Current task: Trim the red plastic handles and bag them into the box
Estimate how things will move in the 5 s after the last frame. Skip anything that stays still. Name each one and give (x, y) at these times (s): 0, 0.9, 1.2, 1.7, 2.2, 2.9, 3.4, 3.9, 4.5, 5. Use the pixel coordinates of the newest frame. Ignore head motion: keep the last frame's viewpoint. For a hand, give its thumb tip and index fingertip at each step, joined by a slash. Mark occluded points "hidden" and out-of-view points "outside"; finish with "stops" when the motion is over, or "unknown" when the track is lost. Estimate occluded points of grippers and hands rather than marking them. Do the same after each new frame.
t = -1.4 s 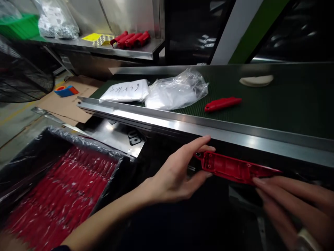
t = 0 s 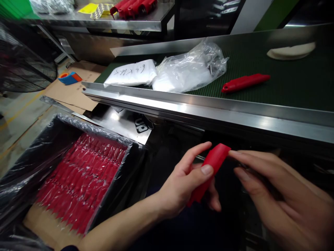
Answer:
red plastic handle: (209, 172) (199, 193) (201, 194) (200, 187) (200, 169) (202, 169) (207, 182) (205, 191) (201, 193) (201, 200)
trimming knife with pale handle: (256, 177) (227, 161) (227, 159) (219, 167) (209, 185) (240, 166) (276, 169) (263, 163) (239, 166) (252, 166)
left hand: (211, 167)/(212, 148) (197, 160)/(209, 165) (199, 159)/(212, 166) (199, 154)/(210, 163) (200, 140)/(209, 145) (227, 153)/(212, 145) (242, 177)/(218, 160) (238, 193)/(221, 175) (223, 180)/(223, 167) (211, 173)/(246, 181)
right hand: (240, 173)/(230, 155) (242, 174)/(225, 158) (246, 177)/(226, 159) (246, 186)/(221, 167) (235, 203)/(211, 188) (251, 181)/(249, 166) (250, 175)/(239, 156) (261, 171)/(254, 154) (244, 177)/(235, 162) (257, 178)/(250, 168)

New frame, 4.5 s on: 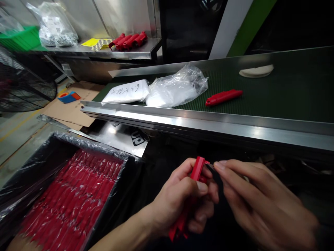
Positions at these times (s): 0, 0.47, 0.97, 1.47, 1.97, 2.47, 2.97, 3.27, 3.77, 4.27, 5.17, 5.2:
red plastic handle: (188, 199) (188, 207) (189, 213) (188, 218) (187, 205) (183, 167) (185, 164) (181, 161) (158, 170) (157, 170) (162, 180) (163, 181)
trimming knife with pale handle: (215, 172) (223, 170) (237, 166) (251, 161) (242, 172) (199, 195) (196, 195) (204, 187) (269, 105) (251, 114) stops
left hand: (205, 185)/(207, 174) (196, 181)/(226, 185) (194, 182)/(235, 214) (197, 195)/(242, 217) (193, 174)/(230, 190) (176, 144)/(192, 144) (175, 141)/(190, 138) (171, 140)/(185, 137) (158, 149)/(162, 148) (160, 160)/(162, 160) (171, 166)/(166, 161) (171, 167)/(165, 162)
right hand: (227, 182)/(215, 168) (236, 182)/(226, 173) unknown

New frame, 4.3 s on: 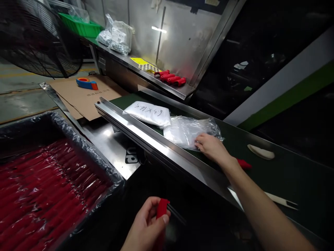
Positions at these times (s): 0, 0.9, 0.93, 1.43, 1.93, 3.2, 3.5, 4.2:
red plastic handle: (161, 222) (162, 238) (162, 241) (185, 237) (204, 245) (175, 241) (165, 234) (146, 235)
small clear plastic bag: hidden (180, 230) (181, 231) (183, 219) (185, 209) (165, 226) (153, 217) (145, 219)
left hand: (171, 212)/(167, 207) (179, 225)/(170, 211) (178, 226)/(169, 211) (180, 248)/(186, 214) (171, 217)/(173, 217) (162, 222)/(163, 227) (151, 219)/(153, 221) (142, 219)/(142, 213)
right hand: (195, 144)/(196, 145) (186, 231)/(192, 250) (187, 231)/(194, 250) (185, 250)/(181, 240) outside outside outside outside/(150, 243)

